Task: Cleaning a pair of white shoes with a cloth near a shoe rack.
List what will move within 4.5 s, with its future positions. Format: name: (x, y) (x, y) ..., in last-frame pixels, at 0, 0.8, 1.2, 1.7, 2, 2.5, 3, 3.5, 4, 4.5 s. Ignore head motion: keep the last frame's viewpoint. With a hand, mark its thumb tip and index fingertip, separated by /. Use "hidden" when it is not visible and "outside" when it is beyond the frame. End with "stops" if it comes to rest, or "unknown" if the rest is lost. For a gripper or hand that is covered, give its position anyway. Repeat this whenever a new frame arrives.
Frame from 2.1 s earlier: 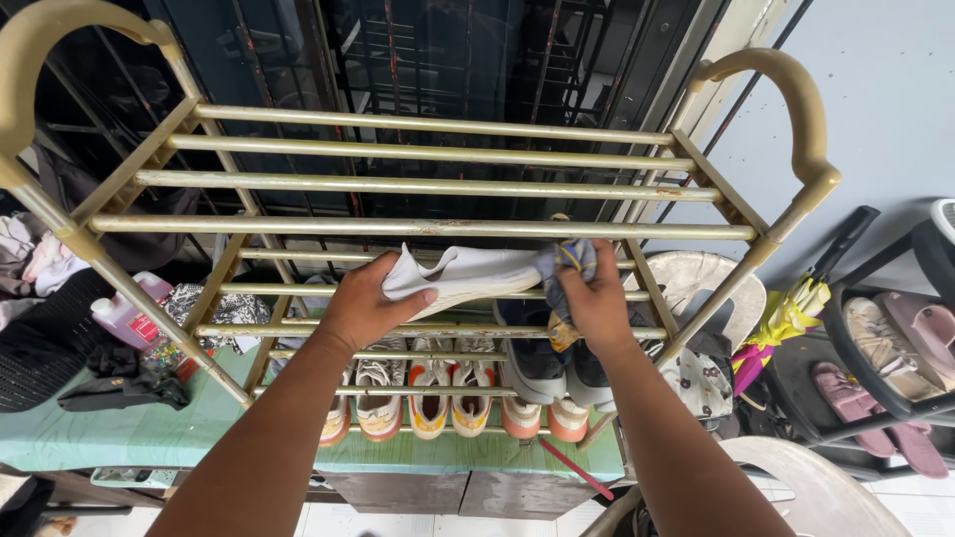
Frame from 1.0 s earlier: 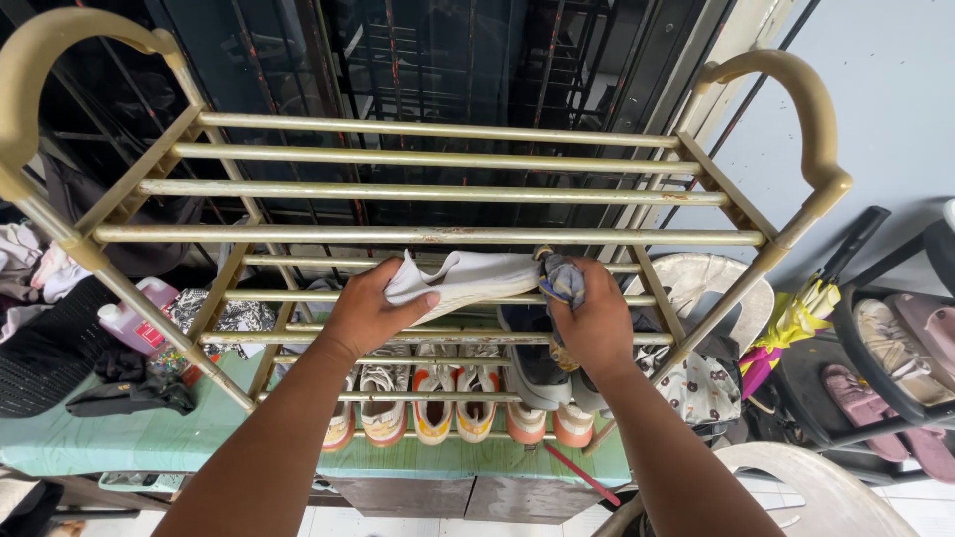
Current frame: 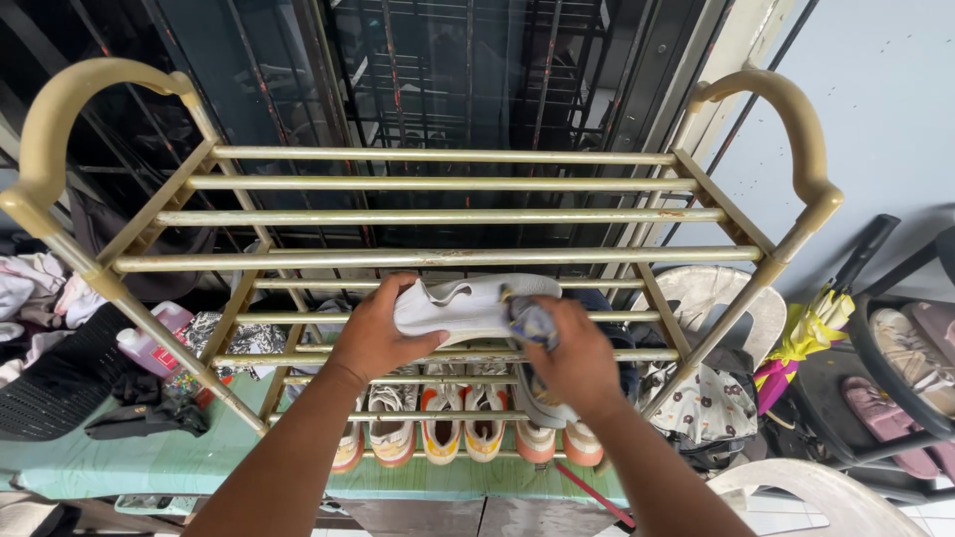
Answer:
gray and yellow cloth: (530, 321) (575, 305) (500, 340) (560, 315) (565, 312) (567, 305) (579, 303) (577, 310) (519, 338) (531, 329)
left hand: (443, 336)/(412, 280) (445, 351)/(418, 283) (443, 347)/(417, 283) (438, 334)/(421, 297) (438, 329)/(421, 295) (437, 323)/(416, 289) (436, 322)/(423, 293) (438, 325)/(421, 295) (444, 332)/(421, 297) (469, 345)/(424, 315)
right hand: (521, 342)/(533, 305) (569, 316)/(588, 286) (497, 359)/(511, 319) (554, 321)/(579, 300) (559, 318)/(579, 294) (559, 318)/(581, 289) (578, 296)/(598, 276) (569, 318)/(581, 287) (517, 358)/(528, 313) (532, 346)/(550, 305)

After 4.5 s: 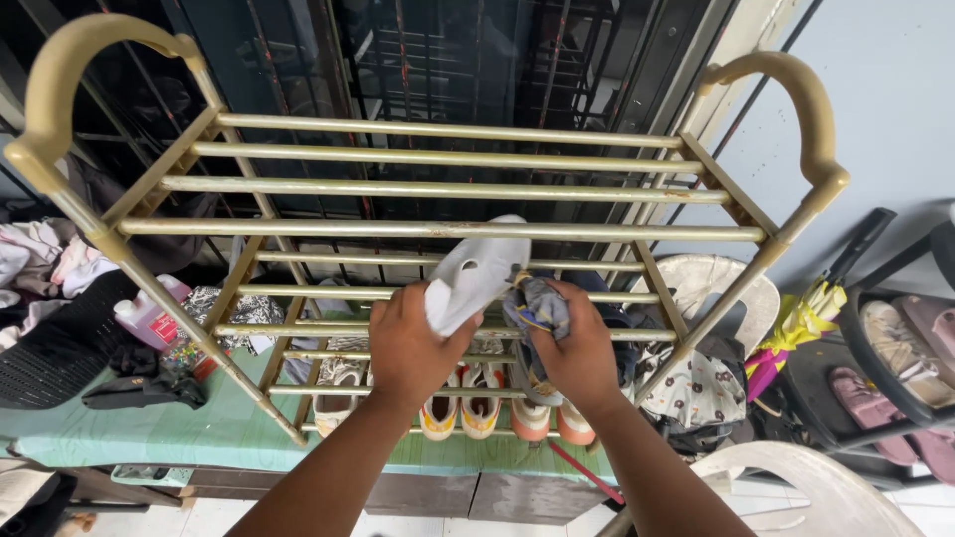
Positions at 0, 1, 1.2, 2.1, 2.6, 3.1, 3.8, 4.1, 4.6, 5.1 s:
white slip-on shoe: (476, 273) (502, 291) (501, 290) (492, 290) (485, 274) (488, 278) (492, 287) (489, 294) (474, 314) (486, 309)
gray and yellow cloth: (536, 310) (541, 354) (519, 357) (489, 343) (491, 301) (482, 311) (476, 376) (512, 391) (522, 393) (457, 385)
left hand: (475, 324)/(431, 293) (487, 378)/(481, 299) (484, 375)/(481, 303) (481, 352)/(479, 303) (471, 354)/(471, 304) (472, 363)/(474, 305) (468, 350)/(476, 308) (466, 360)/(472, 306) (454, 349)/(453, 317) (446, 333)/(455, 303)
right hand: (537, 327)/(556, 287) (530, 370)/(553, 342) (512, 373)/(535, 343) (490, 370)/(500, 326) (492, 328)/(501, 287) (485, 335)/(493, 290) (484, 401)/(486, 361) (505, 399)/(529, 371) (515, 394)/(543, 374) (448, 394)/(477, 371)

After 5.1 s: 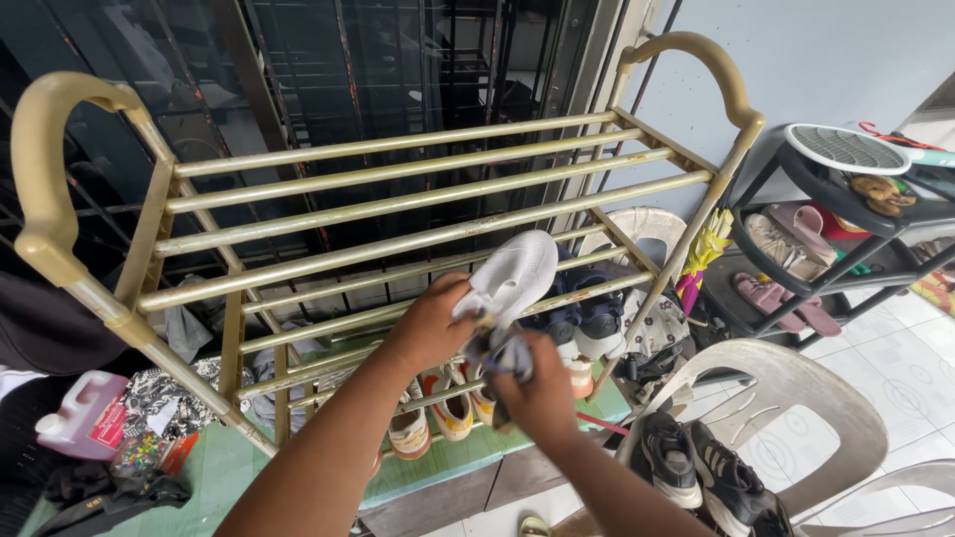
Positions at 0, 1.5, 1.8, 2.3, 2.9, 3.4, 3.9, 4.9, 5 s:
white slip-on shoe: (507, 283) (502, 299) (502, 301) (470, 280) (502, 308) (490, 298) (487, 338) (480, 323) (478, 323)
gray and yellow cloth: (501, 357) (586, 301) (553, 331) (544, 329) (573, 349) (560, 305) (582, 312) (559, 310) (549, 326)
left hand: (479, 314)/(475, 287) (453, 309)/(459, 297) (454, 307)/(459, 293) (474, 310)/(458, 310) (480, 328)/(494, 291) (482, 332)/(470, 288) (486, 373)/(491, 328) (490, 298)/(478, 296) (490, 297)/(481, 291)
right hand: (497, 366)/(514, 339) (580, 302)/(597, 290) (546, 341)/(566, 320) (541, 337)/(555, 318) (581, 347)/(594, 326) (550, 318)/(576, 292) (581, 308)/(590, 288) (558, 316)/(570, 304) (542, 334)/(560, 315)

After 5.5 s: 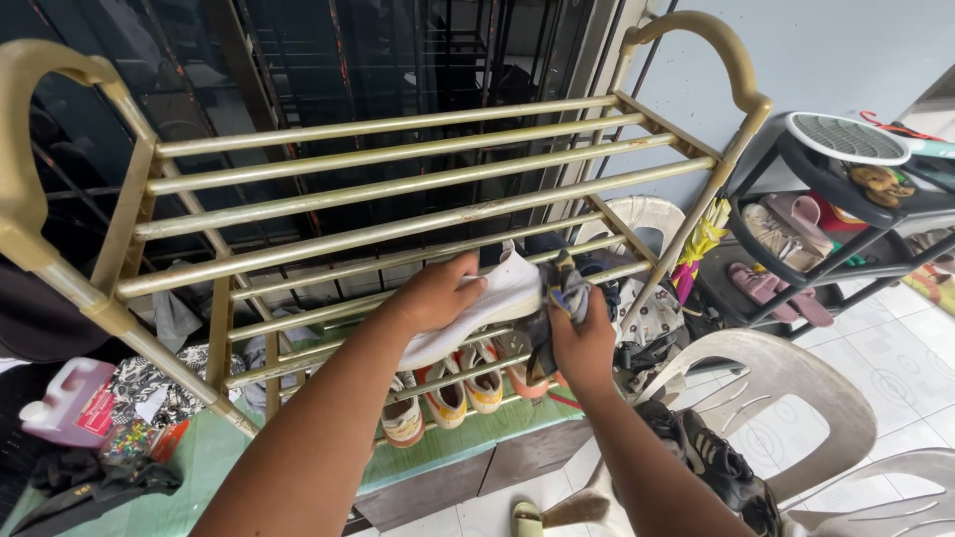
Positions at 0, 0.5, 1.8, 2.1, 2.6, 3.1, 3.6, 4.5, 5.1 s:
white slip-on shoe: (479, 309) (481, 306) (471, 310) (462, 314) (460, 315) (479, 293) (456, 313) (473, 302) (480, 297)
gray and yellow cloth: (560, 301) (563, 295) (530, 258) (512, 282) (505, 291) (460, 338) (483, 291) (561, 290) (489, 342)
left hand: (487, 285)/(475, 281) (489, 283)/(470, 284) (484, 277)/(476, 289) (473, 273)/(482, 284) (475, 277)/(468, 287) (478, 259)/(471, 279) (467, 257)/(481, 257) (490, 280)/(479, 273) (489, 274)/(477, 269)
right hand: (556, 304)/(572, 283) (559, 300)/(566, 278) (532, 277)/(547, 244) (513, 306)/(521, 269) (507, 314)/(514, 275) (476, 353)/(481, 311) (488, 316)/(495, 275) (556, 294)/(570, 271) (491, 364)/(502, 325)

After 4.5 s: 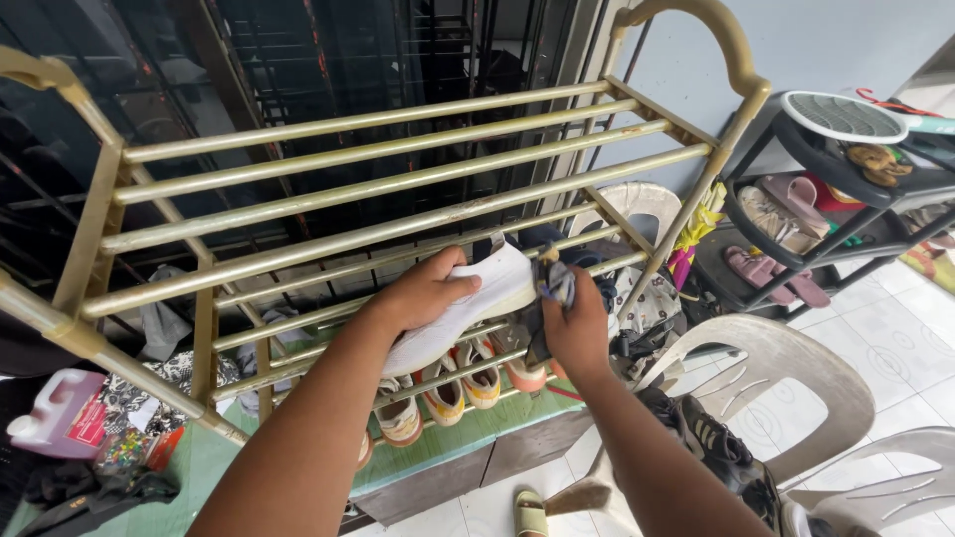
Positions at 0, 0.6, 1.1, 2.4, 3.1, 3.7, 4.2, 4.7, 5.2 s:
white slip-on shoe: (466, 306) (472, 301) (468, 297) (463, 284) (441, 263) (447, 260) stops
gray and yellow cloth: (554, 291) (482, 348) (470, 391) (510, 282) (496, 344) (495, 346) (499, 327) stops
left hand: (481, 284)/(470, 276) (480, 277)/(468, 272) (478, 261)/(460, 257) (436, 289)/(414, 277) (415, 274)/(413, 248) (440, 274)/(421, 254) stops
right hand: (549, 294)/(563, 271) (485, 370)/(495, 330) (474, 414)/(475, 371) (505, 296)/(513, 262) (493, 349)/(503, 316) (486, 349)/(500, 323) (494, 325)/(500, 315) (493, 314)/(500, 304) (491, 321)/(504, 307)

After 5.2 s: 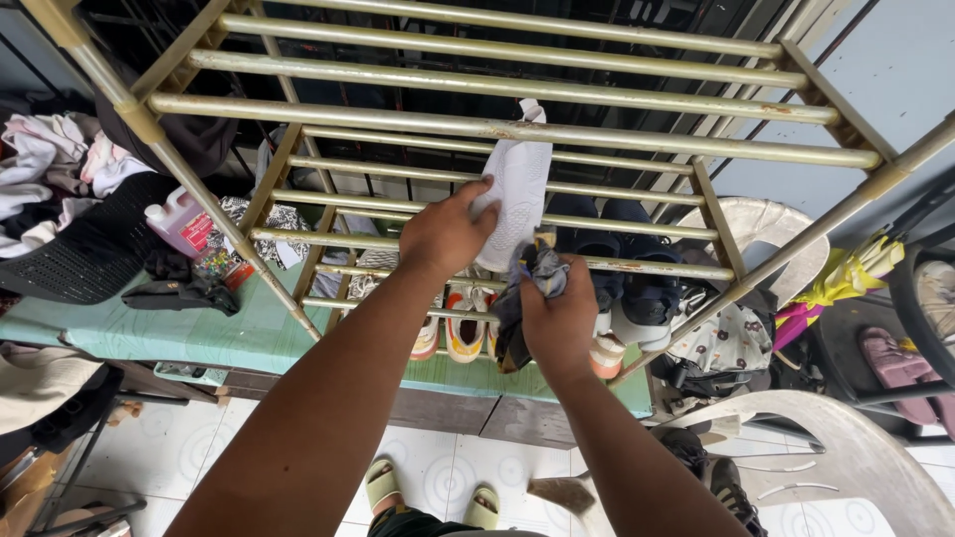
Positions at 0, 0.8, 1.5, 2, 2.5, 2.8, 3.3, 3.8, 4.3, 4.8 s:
white slip-on shoe: (515, 191) (514, 191) (518, 179) (518, 203) (523, 213) (522, 225) (506, 224) stops
gray and yellow cloth: (531, 280) (556, 214) (500, 228) (572, 247) (546, 267) (595, 250) (615, 250) (588, 233) (564, 246) (579, 236)
left hand: (499, 208)/(488, 183) (484, 204)/(488, 180) (475, 202)/(483, 181) (501, 240)/(481, 203) (522, 194)/(533, 155) (521, 178)/(508, 178) (499, 194)/(491, 184) (503, 185)/(491, 181) stops
right hand: (526, 274)/(546, 266) (546, 217)/(560, 197) (503, 252)/(514, 209) (567, 249)/(584, 226) (551, 279)/(568, 245) (601, 247)/(621, 221) (648, 235)/(652, 224) (582, 249)/(589, 206) (552, 263)/(574, 231) (563, 251)/(594, 216)

